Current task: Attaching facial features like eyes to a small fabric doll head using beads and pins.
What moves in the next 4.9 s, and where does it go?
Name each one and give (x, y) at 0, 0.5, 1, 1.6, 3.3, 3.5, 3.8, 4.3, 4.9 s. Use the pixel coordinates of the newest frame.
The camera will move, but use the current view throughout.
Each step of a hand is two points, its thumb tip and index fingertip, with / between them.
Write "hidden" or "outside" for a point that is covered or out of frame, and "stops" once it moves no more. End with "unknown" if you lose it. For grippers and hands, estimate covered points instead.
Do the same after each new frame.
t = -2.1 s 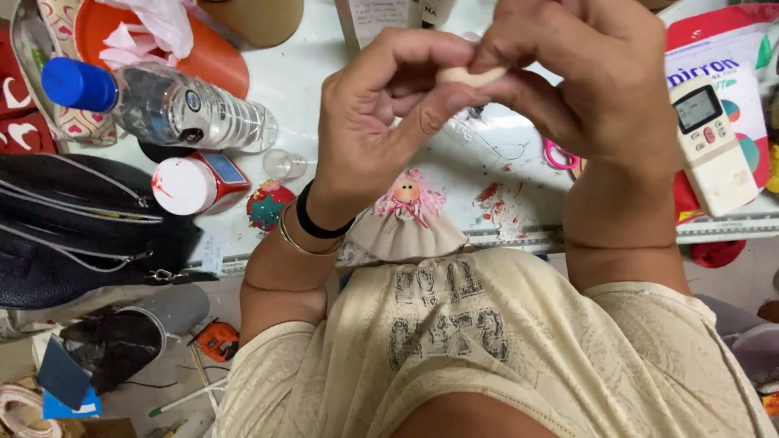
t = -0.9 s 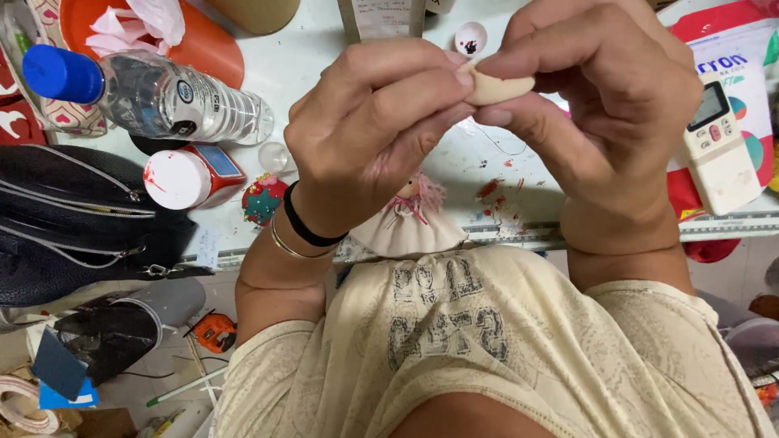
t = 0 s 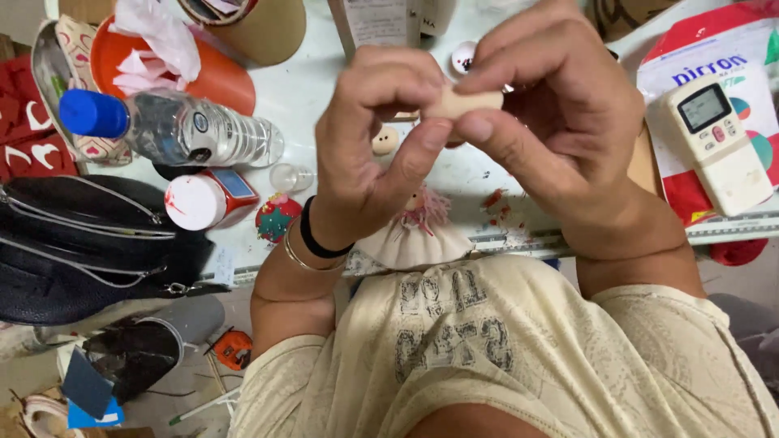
beige fabric doll head: (463, 103) (472, 111) (450, 105) (449, 98) hidden hidden (458, 96) (446, 62) (428, 72)
left hand: (437, 121)/(424, 93) (442, 134)/(447, 118) (452, 123)/(438, 78) (444, 112)/(432, 90) unknown
right hand: (468, 114)/(479, 78) (471, 108)/(476, 100) (441, 127)/(458, 55) (464, 133)/(463, 71) (538, 159)/(527, 148) (602, 81)/(621, 78) (566, 169)/(595, 198) (560, 161)/(604, 180) (490, 103)/(497, 110)

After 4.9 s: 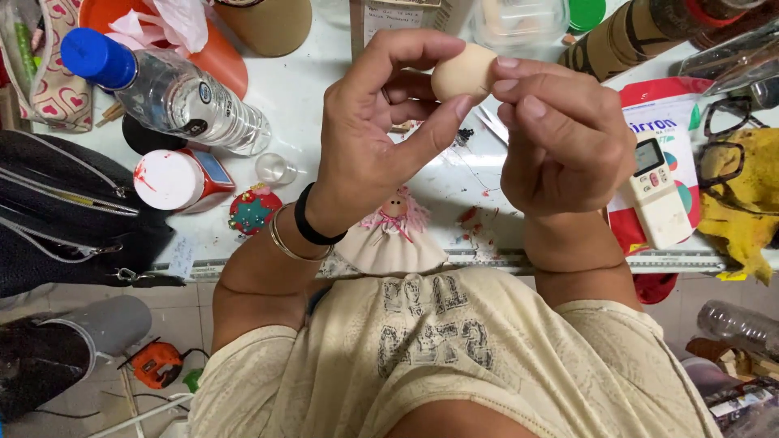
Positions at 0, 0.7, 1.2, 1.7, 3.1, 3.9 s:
black bead eye pin: hidden hidden hidden (503, 93) (478, 87) (497, 101)
right hand: (519, 107)/(533, 110) (527, 105)/(538, 110) (536, 100)/(547, 107) (543, 99)/(560, 109) (500, 102)/(518, 83) (524, 112)/(528, 107)

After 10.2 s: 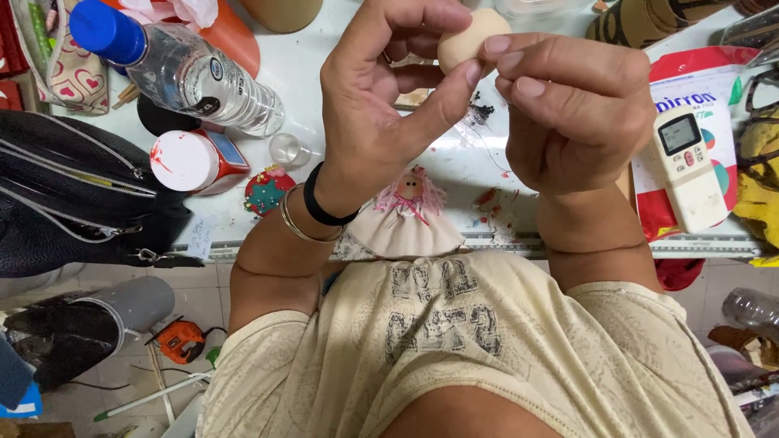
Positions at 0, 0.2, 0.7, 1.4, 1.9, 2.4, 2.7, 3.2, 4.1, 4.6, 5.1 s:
beige fabric doll head: (472, 40) (470, 39) (475, 43) (462, 28) (457, 43) (468, 15) (464, 18) (469, 18) (470, 24) (470, 23) (439, 25)
black bead eye pin: hidden hidden hidden hidden (481, 61) (490, 28) (484, 30) (546, 60) (496, 43) hidden hidden
black bead eye pin: (487, 61) (487, 61) (489, 61) hidden hidden (469, 31) (465, 32) (467, 31) (469, 41) (469, 42) (448, 28)
left hand: (475, 73)/(454, 26) (474, 72)/(454, 26) (481, 81)/(464, 28) (462, 64)/(449, 13) (460, 66)/(444, 26) (469, 52)/outside (467, 51)/outside (473, 48)/outside (475, 59)/(455, 4) (473, 67)/(451, 9) (452, 44)/(427, 14)
right hand: (517, 78)/(525, 91) (513, 77)/(523, 90) (498, 65)/(510, 75) (508, 49)/(477, 37) (481, 54)/(509, 40) (488, 31)/(515, 12) (496, 23)/(503, 17) (558, 66)/(564, 53) (504, 45)/(522, 42) (497, 40)/(494, 35) (483, 28)/(479, 28)

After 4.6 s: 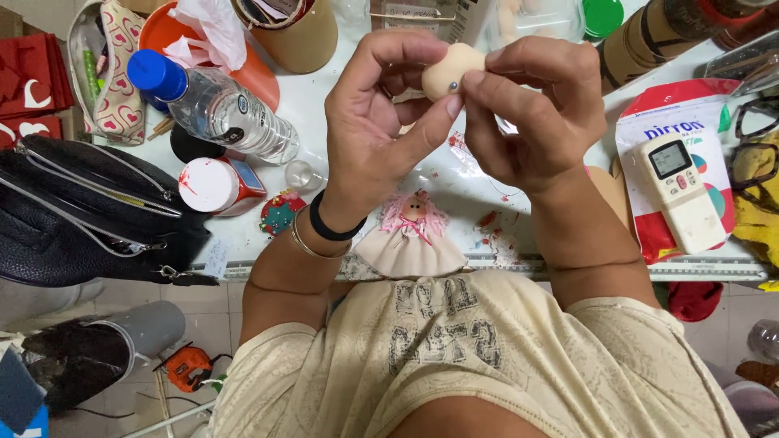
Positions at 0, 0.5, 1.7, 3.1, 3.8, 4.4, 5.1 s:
beige fabric doll head: (453, 71) (429, 72) (448, 74) (455, 75) (464, 77) (467, 79) (462, 62)
black bead eye pin: hidden hidden (462, 80) hidden (474, 84) (476, 77) (478, 69)
black bead eye pin: (453, 85) (436, 74) (446, 89) (467, 89) (459, 92) (460, 83) (462, 73)
left hand: (457, 105)/(436, 60) (439, 87)/(418, 64) (458, 93)/(455, 55) (462, 99)/(456, 51) (459, 102)/(460, 47) (457, 96)/(458, 58) (460, 99)/(451, 41)
right hand: (477, 84)/(474, 80) (468, 73)/(463, 73) (475, 63)/(486, 60) (484, 94)/(492, 99) (480, 81)/(486, 50) (482, 91)/(497, 65) (480, 70)/(495, 59)

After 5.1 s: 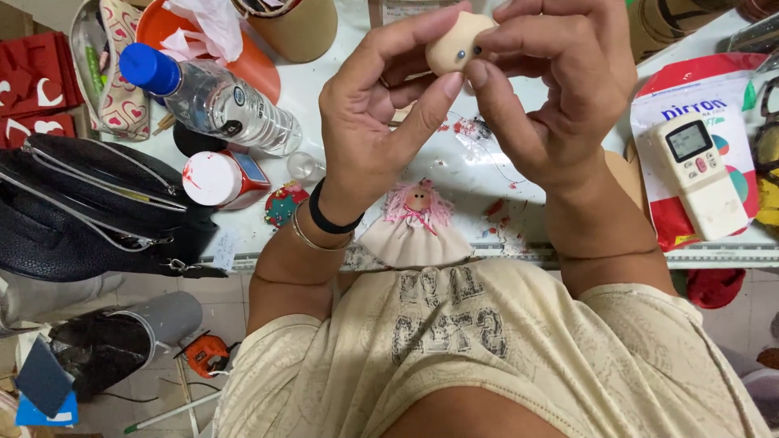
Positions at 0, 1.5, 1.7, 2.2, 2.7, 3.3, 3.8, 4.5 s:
beige fabric doll head: (460, 43) (456, 47) (452, 47) (457, 57) (459, 58) (463, 61) (462, 57) (454, 57)
black bead eye pin: (477, 50) (474, 55) (473, 56) (468, 63) (481, 64) (484, 64) (486, 64) (474, 70)
black bead eye pin: (460, 55) (455, 58) (455, 58) (465, 72) (476, 86) (471, 77) (466, 69) (450, 64)
left hand: (458, 83)/(448, 20) (456, 82)/(442, 26) (454, 80)/(439, 25) (459, 88)/(451, 30) (464, 85)/(454, 28) (468, 91)/(458, 34) (460, 81)/(457, 31) (448, 75)/(445, 29)
right hand: (479, 51)/(495, 38) (476, 70)/(509, 40) (483, 59)/(495, 47) (477, 55)/(485, 51) (524, 76)/(518, 76) (500, 74)/(500, 82) (483, 71)/(514, 46) (480, 70)/(495, 64)

